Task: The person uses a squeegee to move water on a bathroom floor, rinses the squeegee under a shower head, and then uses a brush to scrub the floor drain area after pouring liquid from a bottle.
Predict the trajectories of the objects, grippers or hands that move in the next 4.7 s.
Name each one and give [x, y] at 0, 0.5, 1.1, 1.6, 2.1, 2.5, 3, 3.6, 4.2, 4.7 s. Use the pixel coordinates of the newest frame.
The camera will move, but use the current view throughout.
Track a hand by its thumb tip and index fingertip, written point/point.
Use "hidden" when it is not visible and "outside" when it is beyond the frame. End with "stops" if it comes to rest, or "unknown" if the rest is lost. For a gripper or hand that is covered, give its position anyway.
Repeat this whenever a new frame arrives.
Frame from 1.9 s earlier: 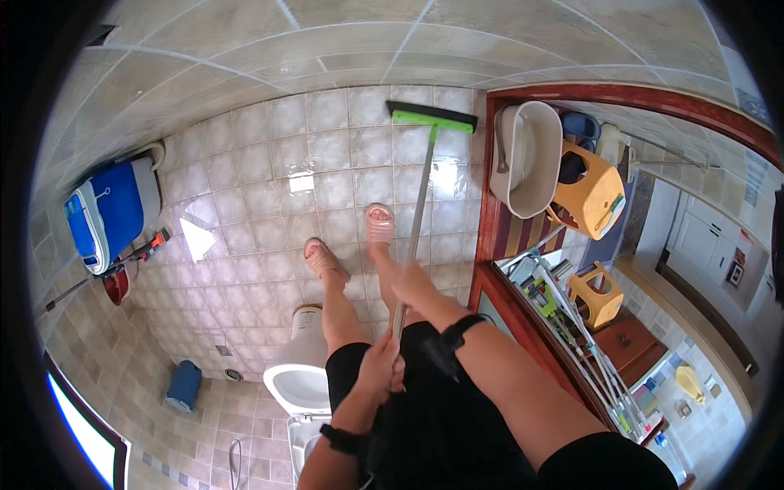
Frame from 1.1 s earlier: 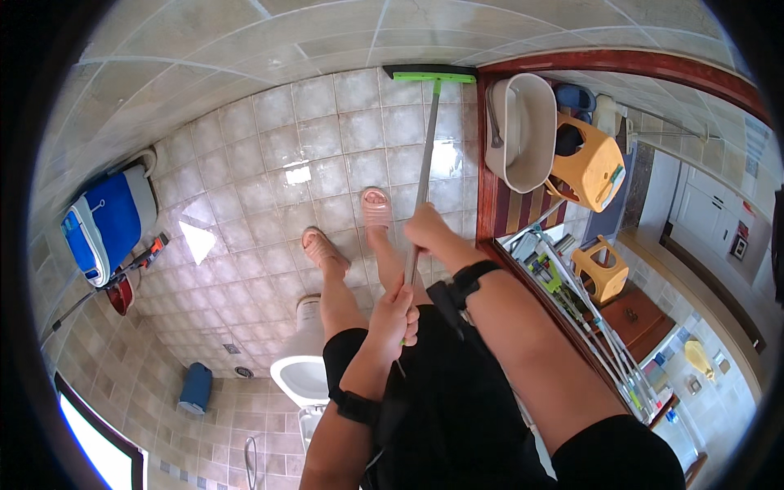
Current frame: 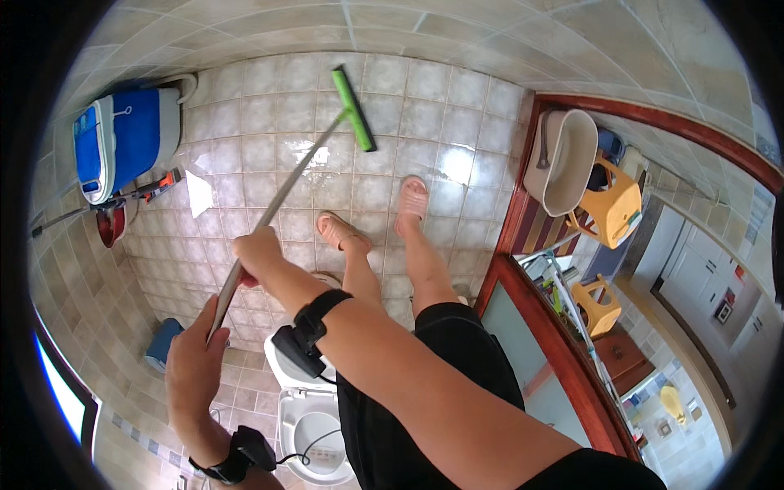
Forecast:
green floor squeegee with long metal handle: [294, 176] [287, 174] [303, 236] [193, 298] [400, 261] [294, 275] [415, 276] [218, 321] [218, 284] [205, 178]
left hand: [230, 327]/[221, 291] [242, 285]/[238, 262] [280, 338]/[278, 317] [211, 405]/[195, 381] [355, 335]/[360, 321] [294, 413]/[281, 384] [387, 342]/[386, 329] [237, 415]/[224, 395] [236, 389]/[223, 369] [228, 286]/[212, 263]
right hand: [250, 238]/[256, 243] [274, 218]/[275, 221] [309, 273]/[313, 277] [203, 341]/[209, 344] [391, 271]/[393, 274] [285, 331]/[289, 335] [410, 278]/[415, 280] [228, 345]/[232, 347] [239, 319]/[246, 322] [243, 203]/[247, 205]

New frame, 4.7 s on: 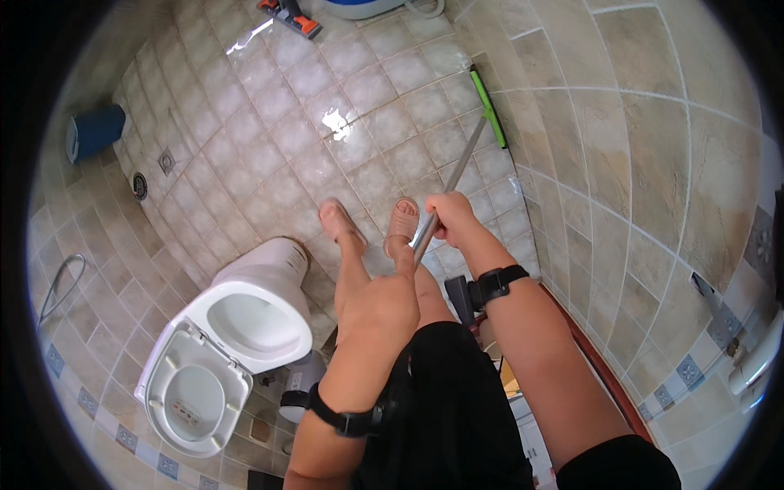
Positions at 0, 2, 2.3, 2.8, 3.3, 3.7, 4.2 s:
green floor squeegee with long metal handle: [458, 171] [383, 90] [347, 79] [395, 100] [315, 123] [317, 129] [190, 201]
left hand: [390, 286]/[394, 247] [325, 214]/[323, 188] [273, 182]/[274, 154] [376, 249]/[365, 217] [283, 276]/[275, 246] [292, 300]/[282, 268] [201, 354]/[182, 325]
right hand: [421, 207]/[420, 211] [364, 139]/[366, 151] [330, 124]/[326, 137] [400, 169]/[409, 178] [316, 185]/[329, 179] [325, 196]/[353, 184] [206, 257]/[223, 241]

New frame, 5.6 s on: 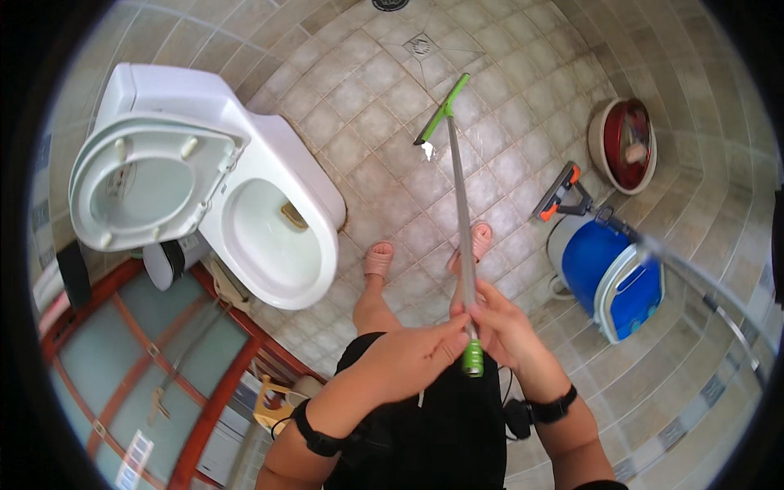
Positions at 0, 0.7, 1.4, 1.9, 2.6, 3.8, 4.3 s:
green floor squeegee with long metal handle: [461, 190] [446, 245] [370, 156] [311, 79] [334, 23] [311, 26] [295, 31]
left hand: [463, 347]/[461, 309] [503, 264]/[500, 262] [434, 173]/[437, 177] [366, 88]/[370, 92] [394, 15]/[406, 26] [362, 20]/[368, 24] [325, 31]/[332, 36]
right hand: [474, 300]/[468, 274] [547, 306]/[528, 275] [473, 204]/[452, 181] [387, 83]/[372, 71] outside outside [369, 3]/[346, 7]

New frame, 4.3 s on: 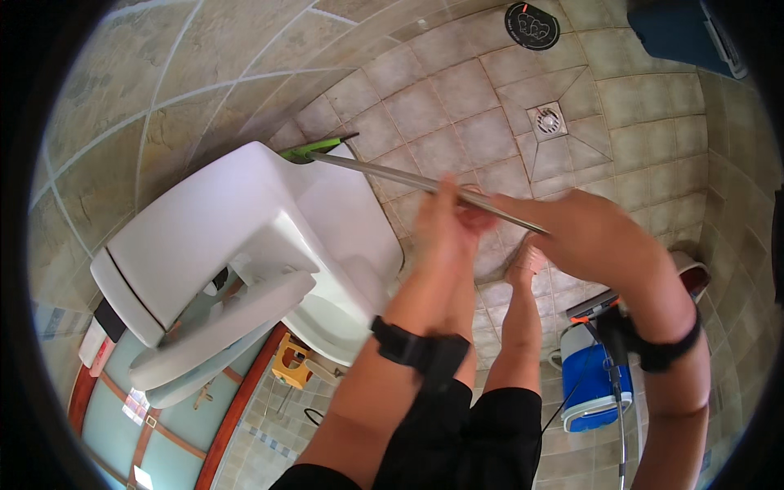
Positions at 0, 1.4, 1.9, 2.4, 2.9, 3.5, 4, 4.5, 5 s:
green floor squeegee with long metal handle: [398, 176] [398, 153] [427, 155] [389, 128] [545, 154] [498, 174] [409, 230] [495, 244] [469, 252]
left hand: [449, 177]/[457, 187] [434, 160]/[440, 169] [526, 188]/[519, 199] [439, 112]/[450, 116] [665, 195]/[653, 213] [594, 228]/[590, 246] [474, 266]/[466, 273] [541, 331]/[522, 315] [514, 315]/[506, 318]
right hand: [543, 242]/[504, 201] [502, 213]/[472, 177] [608, 272]/[581, 234] [530, 120]/[477, 120] [729, 296]/[717, 250] [644, 319]/[636, 277] [510, 349]/[507, 312] [554, 416]/[557, 387] [535, 392]/[535, 365]

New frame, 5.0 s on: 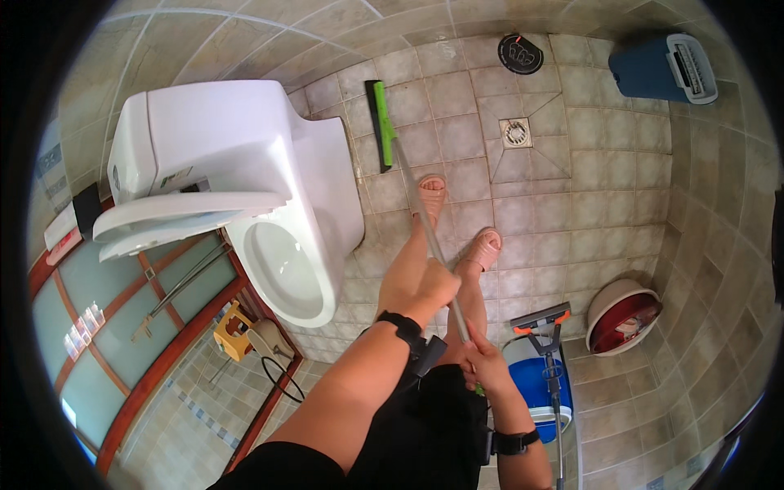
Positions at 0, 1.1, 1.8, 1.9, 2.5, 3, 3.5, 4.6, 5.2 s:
green floor squeegee with long metal handle: [419, 206] [374, 209] [453, 206] [434, 170] [507, 245] [657, 285] [605, 326] [544, 300] [586, 319]
left hand: [452, 275]/[445, 280] [409, 237]/[407, 241] [478, 292]/[456, 259] [456, 235]/[433, 210] [513, 319]/[497, 292] [472, 319]/[476, 309] [469, 333]/[476, 324] [453, 398]/[451, 370] [541, 345]/[546, 329]
right hand: [465, 347]/[467, 323] [415, 308]/[415, 281] [466, 365]/[460, 344] [454, 292]/[436, 310] [507, 390]/[499, 370] [626, 317]/[633, 309] [561, 426]/[582, 401] [471, 346]/[478, 336] [560, 305]/[555, 308]

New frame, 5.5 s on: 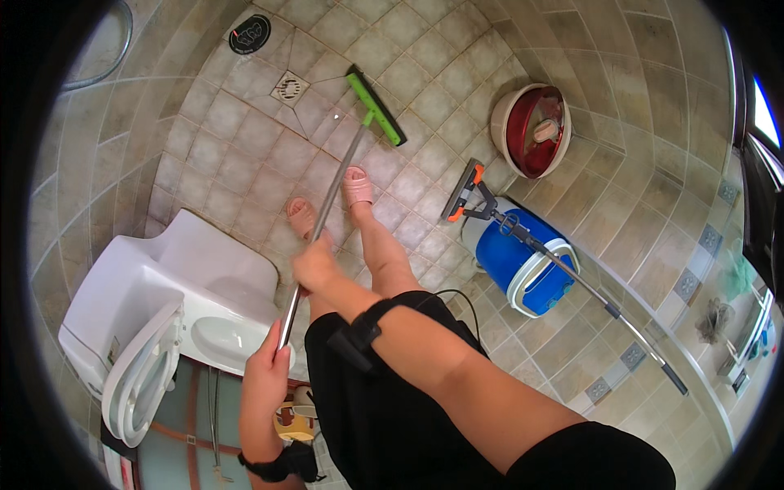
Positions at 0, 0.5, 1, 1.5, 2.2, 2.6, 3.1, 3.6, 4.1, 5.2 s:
green floor squeegee with long metal handle: [333, 190] [383, 238] [266, 240] [451, 335] [449, 329] [408, 323] [435, 343] [395, 326] [394, 328] [316, 154]
left hand: [285, 351]/[278, 323] [331, 290]/[325, 264] [195, 378]/[191, 339] [422, 360]/[429, 352] [399, 401]/[406, 383] [356, 408]/[355, 390] [396, 401]/[396, 385] [344, 427]/[335, 410] [347, 388]/[345, 370] [336, 321]/[313, 289]
right hand: [299, 252]/[304, 256] [366, 240]/[364, 245] [218, 271]/[217, 274] [427, 329]/[422, 328] [397, 351]/[400, 344] [344, 349]/[342, 349] [389, 358]/[387, 360] [342, 376]/[350, 366] [351, 336]/[345, 336] [307, 232]/[319, 229]

